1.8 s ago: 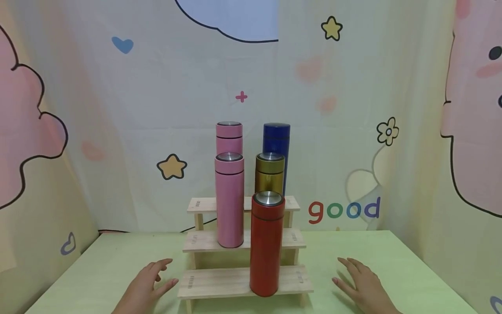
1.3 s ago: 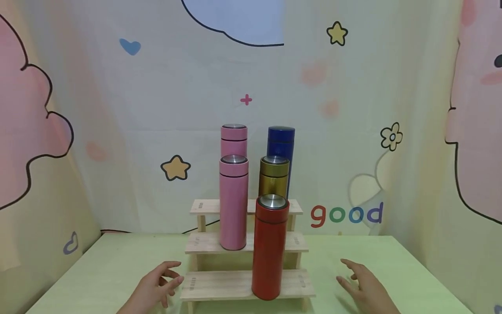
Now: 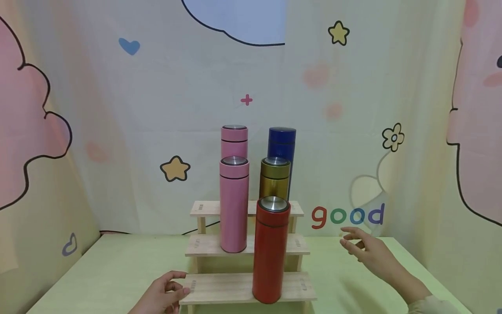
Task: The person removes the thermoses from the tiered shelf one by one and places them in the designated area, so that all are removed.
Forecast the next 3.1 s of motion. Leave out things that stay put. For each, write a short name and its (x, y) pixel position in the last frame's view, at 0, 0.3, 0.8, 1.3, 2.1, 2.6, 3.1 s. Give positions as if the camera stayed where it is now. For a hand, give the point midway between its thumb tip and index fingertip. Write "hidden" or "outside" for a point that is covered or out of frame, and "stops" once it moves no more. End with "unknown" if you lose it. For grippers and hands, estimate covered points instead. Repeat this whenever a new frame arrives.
right hand: (336, 230) (336, 211) (336, 180) (322, 157) (291, 133) (284, 137) (286, 137)

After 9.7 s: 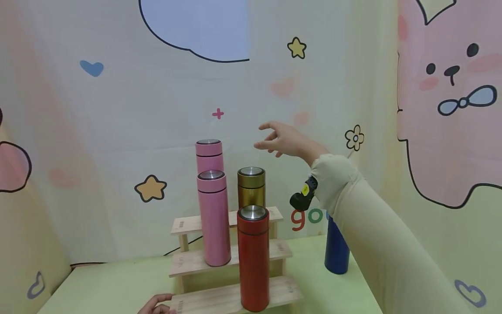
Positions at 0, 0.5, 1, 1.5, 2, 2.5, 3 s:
pink thermos: (209, 162) (209, 162) (209, 162) (209, 163) (210, 163) (216, 161) (229, 159)
right hand: (259, 139) (230, 142) (215, 144) (213, 152) (213, 150) (220, 142) (230, 129)

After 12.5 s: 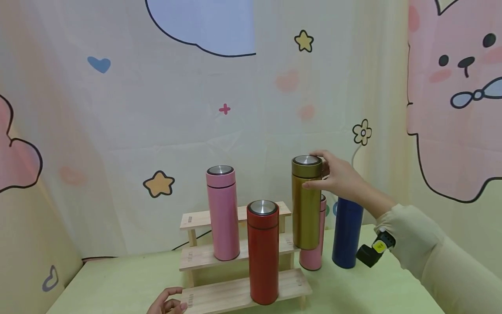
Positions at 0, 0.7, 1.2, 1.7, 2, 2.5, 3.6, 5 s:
gold thermos: (306, 204) (324, 218) (332, 229) (338, 237) (343, 241) (346, 248) (349, 249) (342, 261)
right hand: (305, 169) (321, 182) (328, 195) (334, 202) (339, 206) (343, 213) (348, 211) (334, 149)

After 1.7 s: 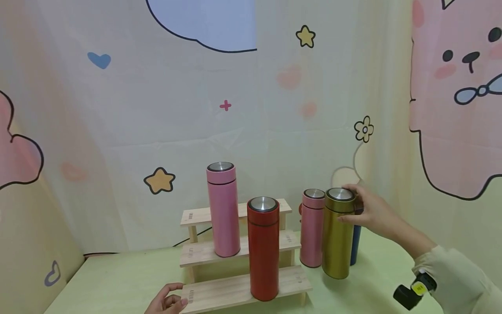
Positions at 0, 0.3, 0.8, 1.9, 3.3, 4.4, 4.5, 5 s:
gold thermos: (338, 234) (343, 237) (347, 244) (349, 245) (342, 257) stops
right hand: (335, 199) (340, 203) (344, 210) (349, 208) (335, 146) (266, 152) (261, 154) (241, 166)

